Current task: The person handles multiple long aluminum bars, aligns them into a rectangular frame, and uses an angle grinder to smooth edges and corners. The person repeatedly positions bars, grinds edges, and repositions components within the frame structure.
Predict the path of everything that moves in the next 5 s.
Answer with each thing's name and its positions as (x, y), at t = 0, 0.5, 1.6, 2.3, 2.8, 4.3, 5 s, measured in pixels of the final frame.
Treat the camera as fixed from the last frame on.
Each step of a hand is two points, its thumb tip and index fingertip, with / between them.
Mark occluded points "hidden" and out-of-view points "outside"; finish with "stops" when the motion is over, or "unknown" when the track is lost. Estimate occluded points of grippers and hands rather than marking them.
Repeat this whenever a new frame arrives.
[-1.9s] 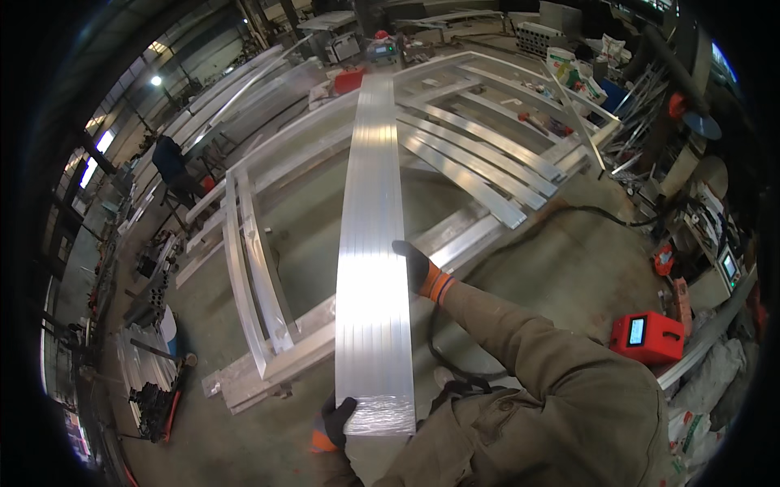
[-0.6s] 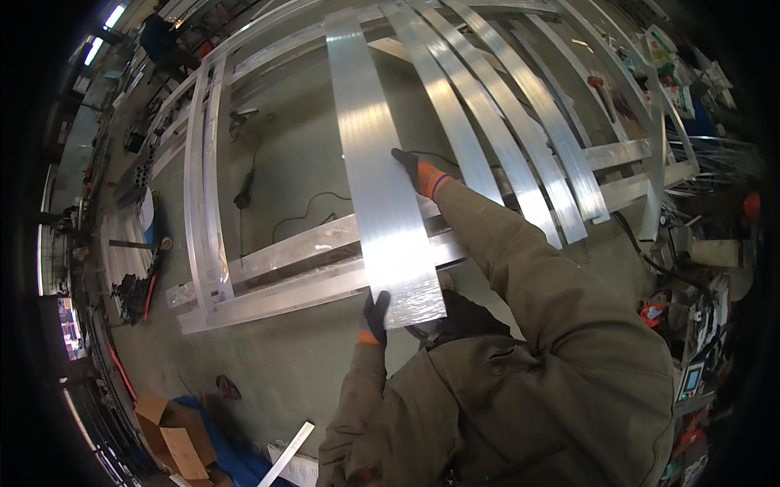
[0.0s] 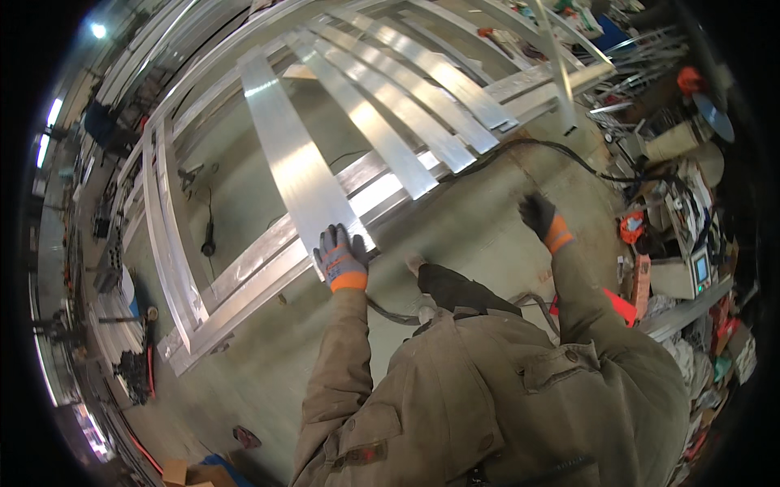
thin dark knife: hidden hidden hidden hidden hidden (405, 195) (352, 227)
left hand: (358, 238)/(340, 225) (331, 219)/(312, 221) (580, 173)/(571, 173) (579, 211)/(571, 218) (613, 220)/(601, 222) (340, 244)/(330, 233) (339, 244)/(334, 239)
right hand: (533, 191)/(524, 197) (558, 326)/(560, 327) (657, 254)/(652, 256) (666, 250)/(666, 250) (647, 198)/(639, 194) (422, 195)/(429, 209) (367, 229)/(374, 230)

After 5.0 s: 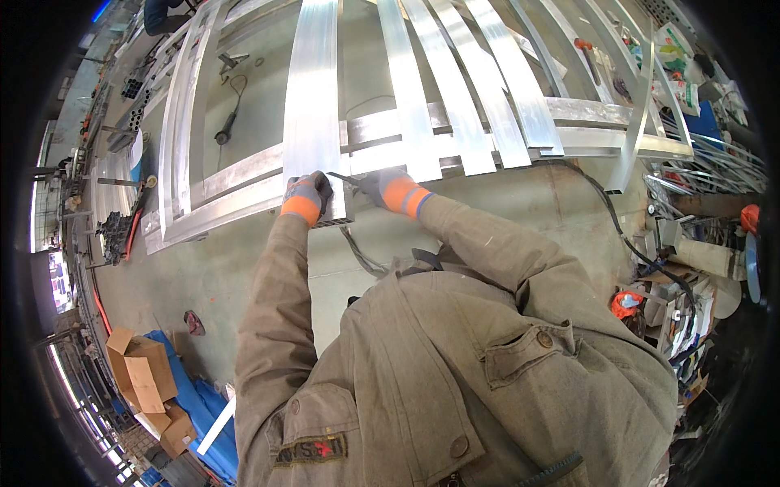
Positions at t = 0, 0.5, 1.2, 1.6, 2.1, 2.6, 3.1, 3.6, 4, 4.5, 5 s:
thin dark knife: (346, 179) (358, 192) (363, 207) (364, 229) hidden hidden hidden (470, 268) (538, 296) (573, 318) (595, 328)
clear plastic wrap: (333, 203) (333, 203) (330, 209) (306, 195) (321, 263) (350, 334) (313, 410) hidden hidden hidden hidden
left hand: (326, 192)/(323, 185) (334, 194)/(330, 192) (324, 199)/(321, 198) (298, 189)/(297, 189) (314, 272)/(314, 276) (330, 348)/(331, 351) (307, 414)/(309, 415) (329, 300)/(321, 299) (341, 217)/(310, 200) (479, 239)/(480, 225) (571, 215)/(568, 207)
right hand: (359, 188)/(367, 190) (376, 193)/(384, 196) (384, 206)/(386, 211) (384, 226)/(386, 229) (420, 194)/(421, 206) (424, 225)/(423, 225) (441, 243)/(439, 243) (468, 272)/(472, 272) (527, 303)/(532, 301) (559, 326)/(559, 323) (586, 332)/(586, 330)

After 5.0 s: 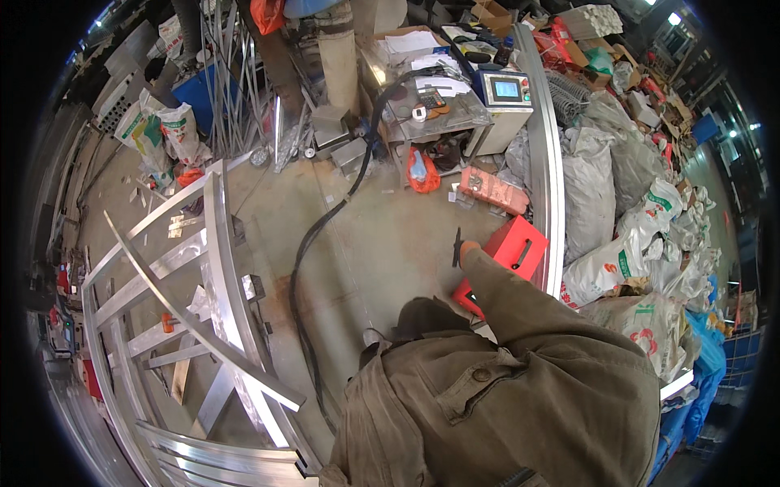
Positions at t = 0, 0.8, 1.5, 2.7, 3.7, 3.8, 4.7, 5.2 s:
left hand: (340, 366)/(333, 361) (403, 390)/(401, 396) (472, 442)/(475, 440) outside stops
right hand: (463, 263)/(461, 258) (440, 147)/(439, 146) (386, 396)/(387, 389) outside outside outside outside outside

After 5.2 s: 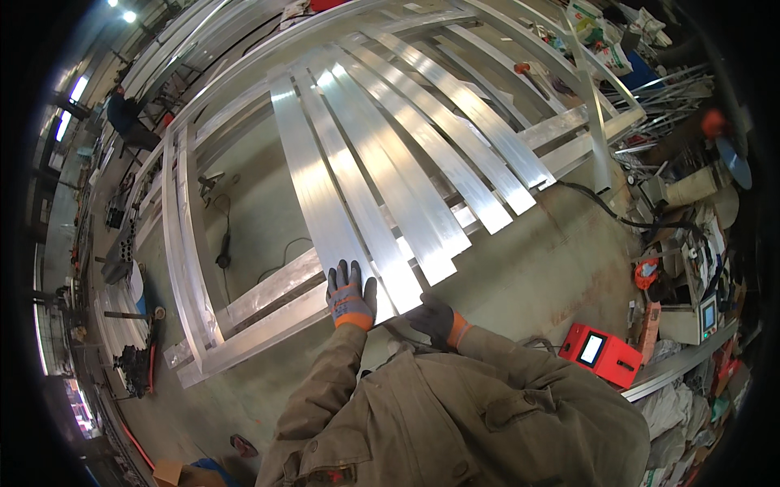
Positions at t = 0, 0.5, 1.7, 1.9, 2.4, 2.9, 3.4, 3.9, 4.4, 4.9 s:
bundle of long aluminum bars: (316, 195) (316, 195) (316, 195) (316, 195) (316, 195) (316, 195) (312, 199) (300, 215) (293, 218) (290, 226)
long aluminum bar: (352, 189) (369, 188) (369, 188) (369, 188) (369, 188) (369, 188) (369, 188) hidden hidden hidden
left hand: (372, 282)/(355, 264) (373, 281)/(355, 262) (364, 278)/(351, 261) (364, 278)/(352, 261) (364, 276)/(351, 260) (368, 277)/(351, 260) (374, 288)/(334, 271) (326, 306)/(320, 289) (361, 314)/(307, 299) (332, 320)/(304, 306)
right hand: (411, 317)/(405, 320) (415, 318)/(413, 315) (392, 322)/(390, 317) (389, 324)/(388, 311) (389, 313)/(389, 306) (404, 310)/(408, 307) (412, 305)/(409, 319) (403, 301)/(396, 317) (412, 297)/(417, 315) (372, 325)/(372, 322)

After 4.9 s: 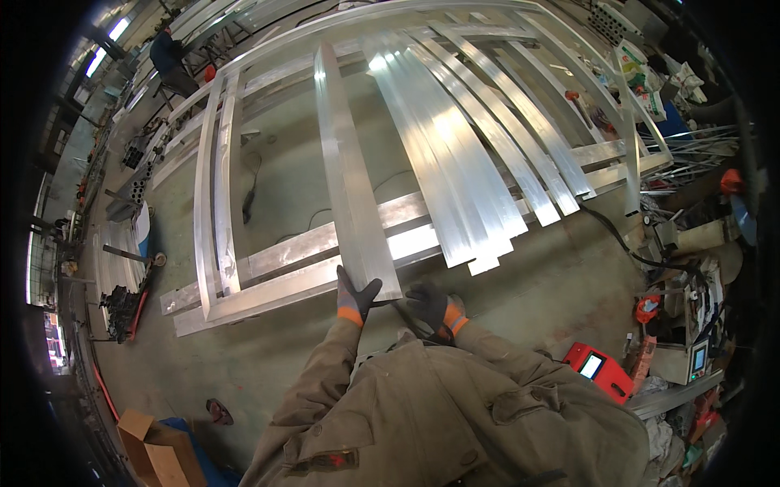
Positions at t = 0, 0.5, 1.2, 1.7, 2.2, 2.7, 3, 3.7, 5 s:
bundle of long aluminum bars: (347, 183) (332, 184) (326, 182) stops
long aluminum bar: hidden hidden (356, 181) (363, 178) (376, 177) (386, 167) (383, 167) (399, 174) (410, 172)
left hand: (379, 281)/(346, 265) (354, 285)/(353, 285) (351, 286)/(355, 287) (360, 293)/(342, 281) (403, 280)/(401, 276) (421, 274)/(426, 279) (412, 273)/(422, 286) (417, 291)/(407, 272) (417, 290)/(387, 280)
right hand: (412, 296)/(410, 294) (367, 296)/(372, 296) (377, 305)/(380, 292) (385, 306)/(386, 296) (402, 302)/(402, 295) (424, 306)/(417, 285) (427, 307)/(413, 285) (431, 299)/(419, 297) (429, 309)/(433, 313)

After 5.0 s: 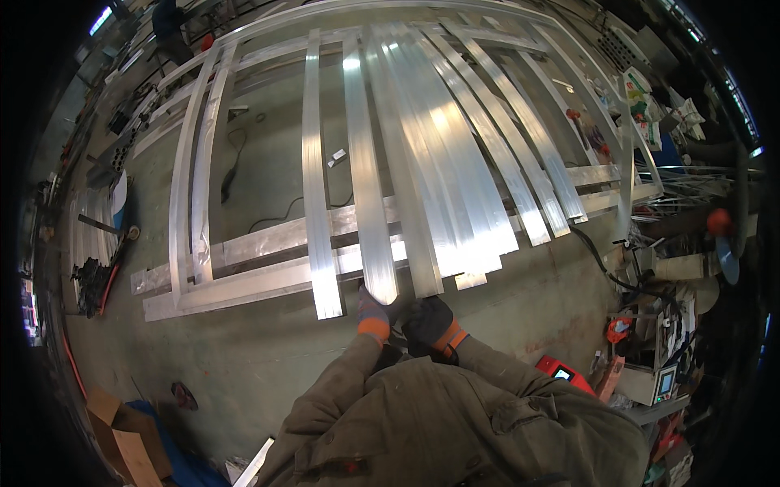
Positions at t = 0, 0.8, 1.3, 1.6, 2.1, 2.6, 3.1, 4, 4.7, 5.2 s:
bundle of long aluminum bars: (313, 177) (313, 177) (313, 177) (313, 177) (313, 178) (309, 177) (302, 182) (288, 185) (277, 186) (266, 191)
long aluminum bar: hidden hidden hidden hidden hidden hidden (323, 179) (309, 188) stops
left hand: (397, 296)/(367, 282) (391, 295)/(357, 285) (384, 311)/(351, 298) (355, 307)/(323, 294) (332, 296)/(335, 294) (322, 294)/(329, 291) (304, 293)/(326, 296) (286, 291)/(307, 292) (268, 292)/(281, 286) (246, 296)/(261, 298)
right hand: (408, 317)/(412, 321) (391, 337)/(382, 324) (389, 315)/(383, 318) (393, 340)/(382, 334) (348, 333)/(342, 322) (323, 312)/(334, 304) (339, 324)/(341, 325) (282, 317)/(303, 299) (325, 310)/(311, 314) (309, 316)/(318, 300)

